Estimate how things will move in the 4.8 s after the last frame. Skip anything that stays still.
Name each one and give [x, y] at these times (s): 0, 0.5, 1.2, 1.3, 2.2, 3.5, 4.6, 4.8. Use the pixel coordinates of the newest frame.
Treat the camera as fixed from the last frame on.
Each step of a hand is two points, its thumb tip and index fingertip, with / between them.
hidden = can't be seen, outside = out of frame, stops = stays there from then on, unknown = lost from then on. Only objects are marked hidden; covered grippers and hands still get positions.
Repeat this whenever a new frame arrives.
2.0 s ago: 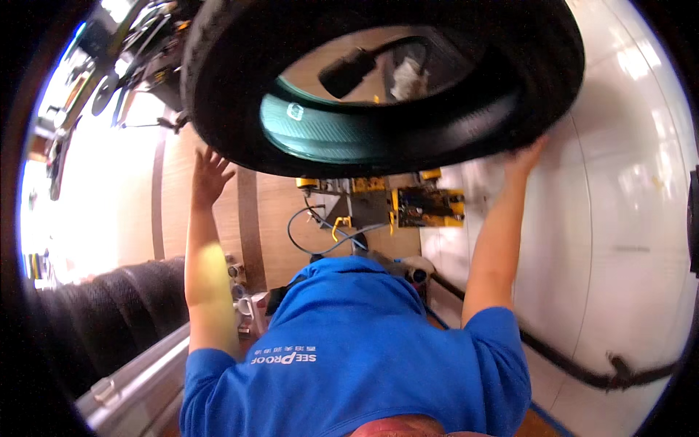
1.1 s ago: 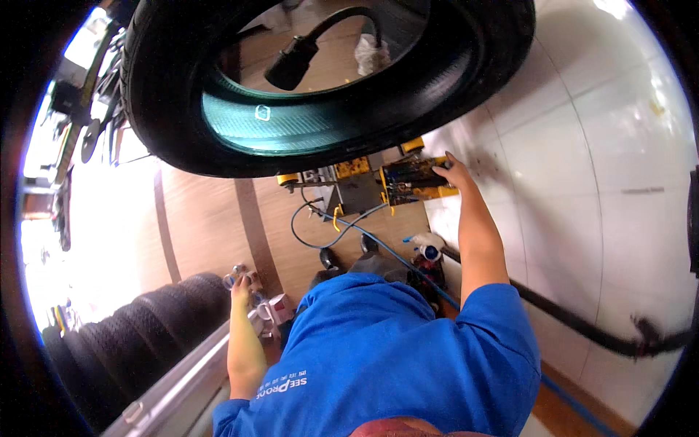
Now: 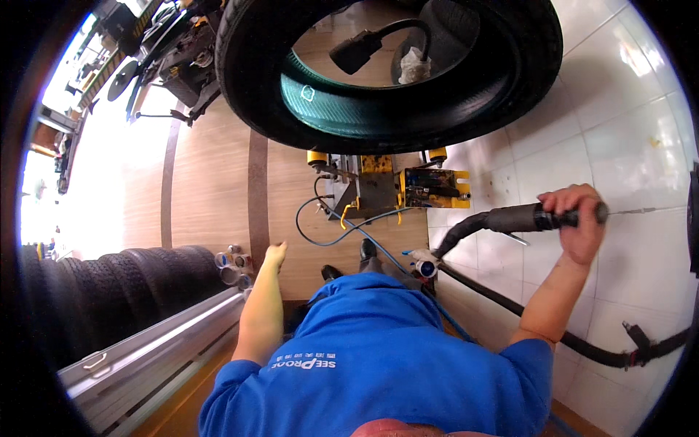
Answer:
pneumatic grinder with dark sleeved hose: [526, 219] [486, 237] [385, 261] [384, 259] [391, 240] [278, 317] [261, 287] [287, 262]
blue air hose with metal coupler: [444, 312] [444, 312] [444, 312] [444, 312] [444, 312] [456, 346] outside [460, 338]
left hand: [284, 244]/[281, 247] [241, 213]/[257, 196] [161, 235]/[169, 205] [165, 232]/[172, 205] [315, 249]/[321, 238] [338, 327]/[328, 319] [280, 248]/[287, 249] [267, 231]/[275, 228]
right hand: [592, 198]/[570, 205] [607, 218]/[580, 228] [429, 211]/[420, 220] [424, 212]/[417, 221] [456, 212]/[469, 205] [365, 327]/[370, 302] [312, 341]/[314, 324] [422, 294]/[420, 281]

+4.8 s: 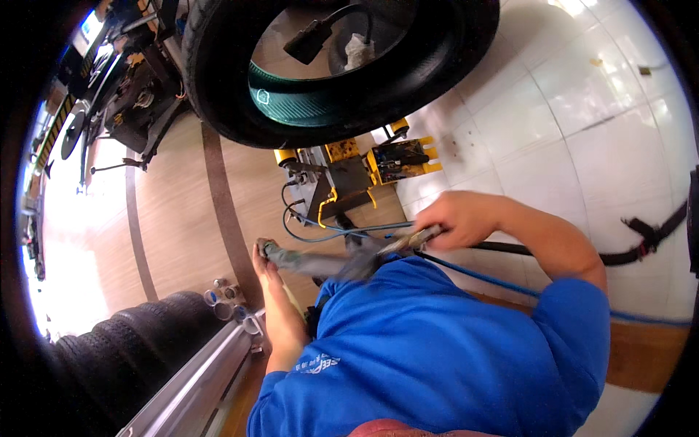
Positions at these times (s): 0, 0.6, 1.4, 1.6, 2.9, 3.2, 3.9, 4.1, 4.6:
pneumatic grinder with dark sleeved hose: [291, 259] [320, 161] [284, 100] stops
left hand: [253, 246]/[261, 242] [335, 155]/[325, 156] [302, 97]/[300, 101] [302, 96]/[301, 100] [303, 103]/[301, 99] [304, 103]/[301, 100] stops
right hand: [434, 247]/[428, 237] [363, 186]/[343, 148] [320, 114]/[315, 104] stops

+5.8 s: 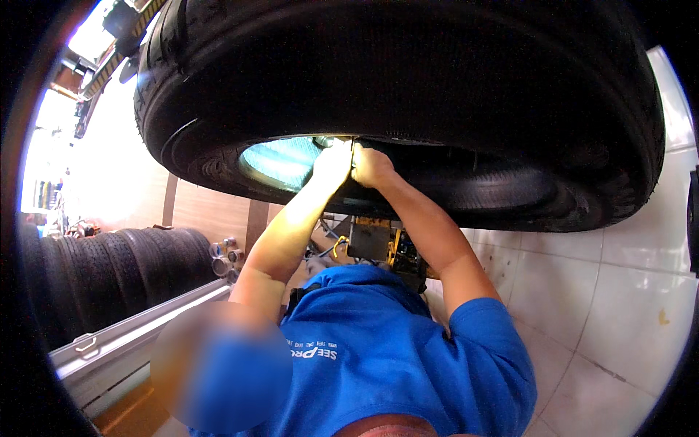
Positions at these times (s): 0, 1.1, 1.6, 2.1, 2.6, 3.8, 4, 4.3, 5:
right hand: [357, 170]/[360, 154] [357, 169]/[360, 150] [356, 167]/[358, 149] [353, 166]/[354, 148] [357, 171]/[359, 151] [353, 161]/[350, 141] [354, 156]/[352, 140] [354, 157]/[354, 140] [355, 165]/[355, 143]

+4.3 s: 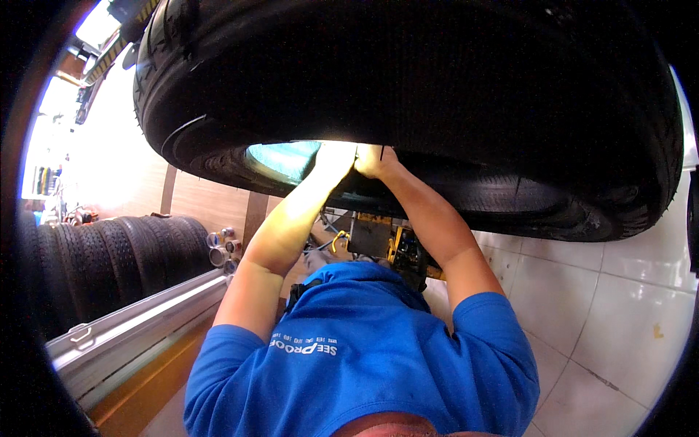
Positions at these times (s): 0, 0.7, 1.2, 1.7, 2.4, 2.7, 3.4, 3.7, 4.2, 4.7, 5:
right hand: [358, 152]/[358, 135] [359, 161]/[359, 138] [362, 167]/[362, 139] [363, 161]/[364, 140] [363, 161]/[365, 141] [363, 158]/[363, 128] [365, 163]/[365, 141] [386, 145]/[382, 134] [361, 160]/[363, 137] stops

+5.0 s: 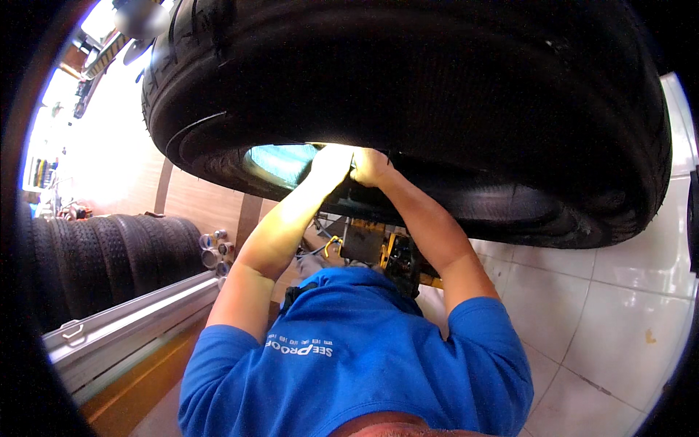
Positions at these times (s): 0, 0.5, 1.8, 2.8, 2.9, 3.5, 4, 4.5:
right hand: [357, 168]/[358, 141] [354, 161]/[354, 140] [359, 178]/[357, 144] [357, 172]/[361, 148] [358, 174]/[362, 151] [357, 174]/[358, 154] stops

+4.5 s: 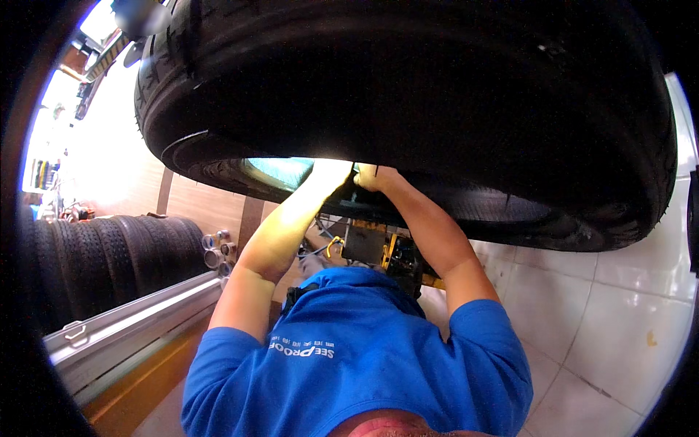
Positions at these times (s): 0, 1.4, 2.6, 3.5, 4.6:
right hand: [357, 175]/[359, 156] [356, 173]/[360, 154] [352, 168]/[350, 147] [351, 169]/[354, 151] [352, 166]/[351, 145]

